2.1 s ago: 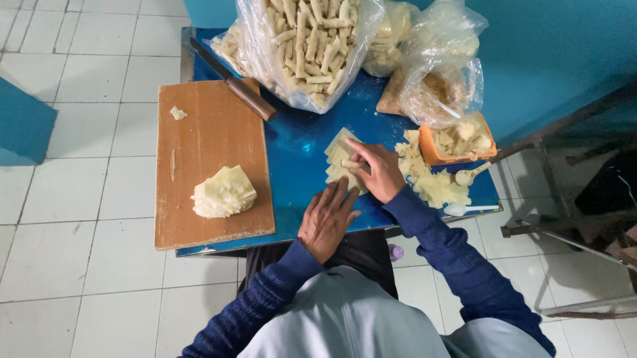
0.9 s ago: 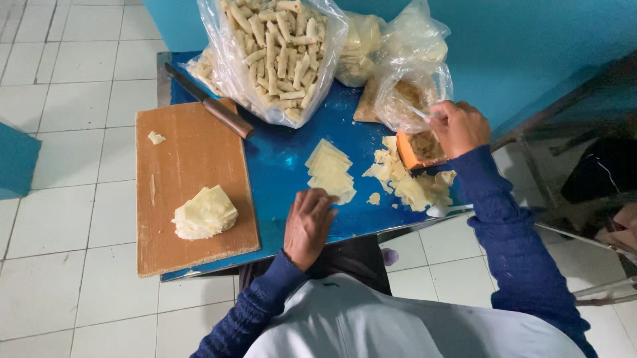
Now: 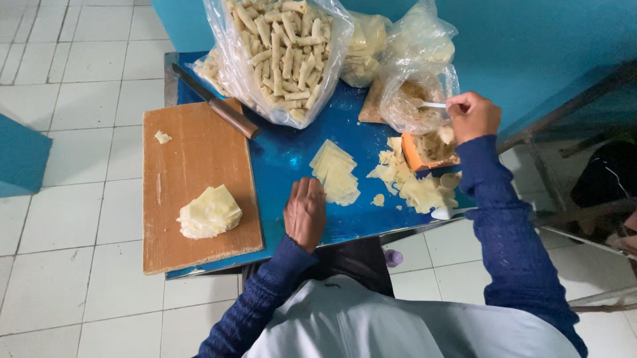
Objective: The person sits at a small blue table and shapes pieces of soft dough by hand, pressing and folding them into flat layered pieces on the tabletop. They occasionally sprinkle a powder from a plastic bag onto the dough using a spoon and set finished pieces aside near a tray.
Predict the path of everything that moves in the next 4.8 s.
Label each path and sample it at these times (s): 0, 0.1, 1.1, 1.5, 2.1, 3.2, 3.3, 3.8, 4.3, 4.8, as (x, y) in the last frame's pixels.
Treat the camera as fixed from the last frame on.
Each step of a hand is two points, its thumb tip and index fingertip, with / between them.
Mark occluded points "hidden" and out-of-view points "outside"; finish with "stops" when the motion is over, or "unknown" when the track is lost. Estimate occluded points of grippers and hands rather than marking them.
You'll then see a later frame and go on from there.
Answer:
white plastic spoon: (431, 104) (435, 103) (353, 192) (347, 201) (433, 122) (408, 142) stops
thin dough wrapper: (339, 189) (339, 189) (339, 189) (339, 189) (339, 189) (333, 201) (333, 201) (332, 202) (331, 201) (328, 206)
left hand: (322, 193)/(318, 194) (321, 192)/(318, 193) (309, 199)/(306, 184) (311, 198)/(308, 197) (311, 199)/(311, 196) (317, 200)/(319, 190) (317, 199)/(319, 191) (322, 227)/(323, 211) (320, 200)/(321, 203) (318, 228)/(320, 212)
right hand: (449, 99)/(449, 99) (460, 101)/(461, 100) (377, 195)/(377, 192) (375, 213)/(369, 209) (459, 139)/(457, 137) (341, 213)/(337, 206) (340, 214)/(337, 208) (338, 204)/(340, 201) (335, 208)/(333, 203) (332, 216)/(331, 210)

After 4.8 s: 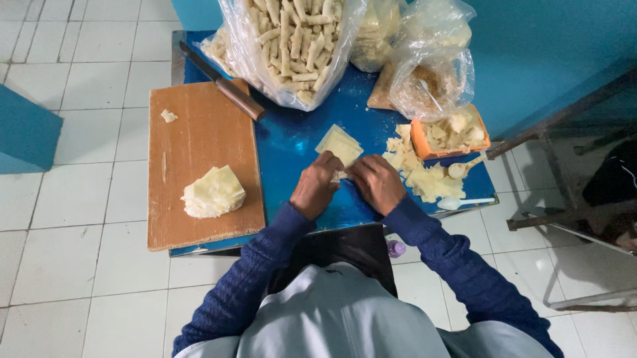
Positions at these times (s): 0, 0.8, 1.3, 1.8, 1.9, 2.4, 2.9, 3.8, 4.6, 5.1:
thin dough wrapper: (343, 173) (347, 170) (346, 174) (343, 178) (344, 178) (343, 179) (341, 180) (335, 157) hidden hidden
left hand: (338, 187)/(341, 171) (333, 188)/(347, 170) (334, 184)/(344, 174) (333, 185)/(338, 175) (340, 185)/(341, 176) (334, 175)/(341, 171) (332, 176)/(333, 174) (335, 209)/(338, 186) (323, 202)/(327, 189) (318, 194)/(307, 184)
right hand: (353, 175)/(351, 170) (352, 171)/(352, 168) (351, 173)/(352, 171) (350, 175)/(351, 172) (352, 176)/(351, 172) (347, 183)/(349, 176) (354, 190)/(346, 176) (342, 160)/(336, 128) (409, 155)/(403, 150) (412, 172)/(408, 169)

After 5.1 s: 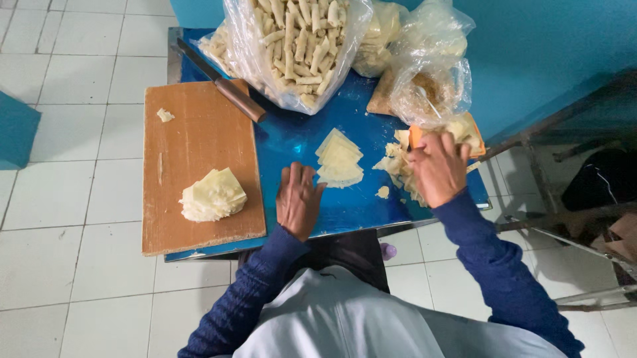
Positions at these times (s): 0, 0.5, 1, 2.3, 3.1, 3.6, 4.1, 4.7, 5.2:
white plastic spoon: (431, 105) (431, 105) (431, 105) (431, 105) (431, 105) (431, 105) (424, 106) (439, 105) (446, 121)
torn dough wrapper scrap: hidden (404, 156) (367, 182) (363, 182) (390, 212) (407, 230) stops
left hand: (323, 186)/(313, 176) (324, 180)/(320, 175) (365, 190)/(358, 176) (351, 194)/(343, 192) (323, 196)/(326, 182) (322, 198)/(326, 182) (328, 187)/(326, 174) (319, 189)/(306, 182) (317, 190)/(311, 188)
right hand: (412, 167)/(408, 164) (411, 156)/(411, 153) (380, 175)/(370, 178) (357, 182)/(374, 173) (343, 183)/(336, 175) (351, 184)/(352, 163) (434, 106)/(438, 111) (451, 110)/(451, 106) (463, 133)/(462, 130)

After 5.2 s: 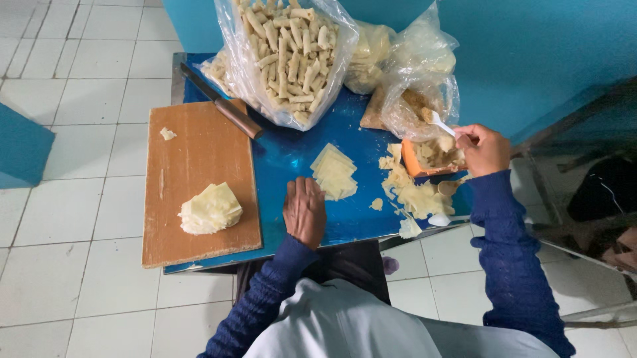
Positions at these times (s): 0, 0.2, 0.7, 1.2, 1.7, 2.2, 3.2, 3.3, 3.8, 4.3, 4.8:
white plastic spoon: (442, 124) (445, 127) (443, 127) (357, 185) (350, 184) (367, 176) (430, 129) stops
left hand: (321, 192)/(315, 190) (325, 194)/(317, 191) (322, 196)/(313, 188) (321, 193)/(313, 185) (325, 193)/(316, 184) (323, 195)/(314, 186) (322, 197)/(315, 185) (325, 196)/(319, 183) (335, 203)/(330, 183) (335, 208)/(334, 191) (335, 205)/(335, 193)
right hand: (458, 135)/(457, 132) (462, 136)/(462, 135) (463, 142)/(461, 138) (380, 185)/(377, 184) (378, 184)/(374, 181) (396, 176)/(389, 171) (356, 193)/(359, 188) (352, 191)/(354, 188) (352, 193)/(346, 183) (350, 202)/(340, 190) (351, 200)/(341, 191)

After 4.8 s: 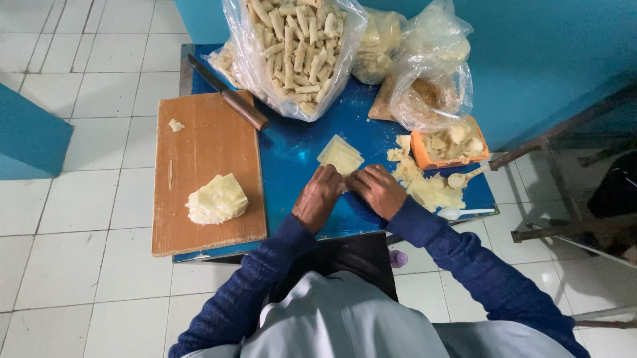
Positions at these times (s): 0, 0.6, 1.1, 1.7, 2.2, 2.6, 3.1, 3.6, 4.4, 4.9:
thin dough wrapper: (344, 181) (345, 178) (346, 174) (346, 175) (349, 173) (346, 176) (345, 174) (344, 172) (340, 159) (355, 158)
left hand: (342, 193)/(342, 180) (340, 179)/(341, 179) (342, 169)/(342, 169) (340, 180)/(346, 172) (340, 176)/(341, 175) (341, 172)/(342, 173) (342, 178)/(344, 169) (342, 179)/(340, 165) (338, 200)/(340, 181) (341, 189)/(336, 168)
right hand: (358, 188)/(348, 179) (352, 189)/(352, 179) (351, 176)/(352, 173) (352, 181)/(350, 170) (361, 178)/(353, 167) (351, 182)/(353, 173) (350, 176)/(351, 170) (355, 175)/(351, 167) (344, 167)/(332, 144) (359, 158)/(358, 138)

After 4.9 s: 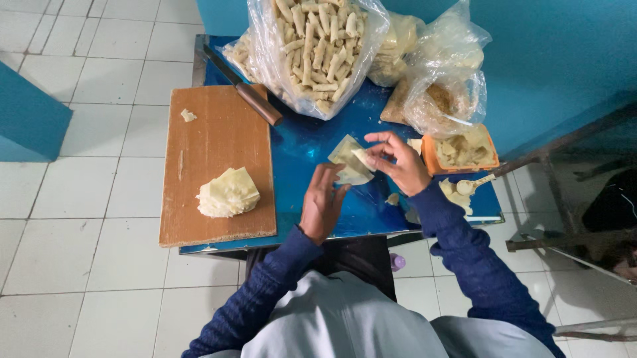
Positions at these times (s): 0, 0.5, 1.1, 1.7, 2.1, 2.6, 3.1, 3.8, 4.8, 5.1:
thin dough wrapper: (363, 158) (358, 183) (367, 189) (366, 189) (363, 191) (367, 194) (362, 193) hidden hidden hidden
left hand: (348, 188)/(344, 167) (352, 185)/(355, 178) (362, 189)/(360, 181) (361, 190)/(359, 183) (359, 193)/(358, 186) (359, 198)/(361, 188) (353, 196)/(350, 186) (327, 176)/(324, 163) (333, 175)/(327, 155) (338, 177)/(330, 159)
right hand: (368, 158)/(367, 138) (367, 192)/(363, 178) (444, 175)/(450, 164) (436, 175)/(443, 162) (385, 198)/(369, 182) (374, 206)/(376, 186) (366, 201)/(374, 172) (392, 156)/(389, 158) outside (475, 85)/(468, 83)

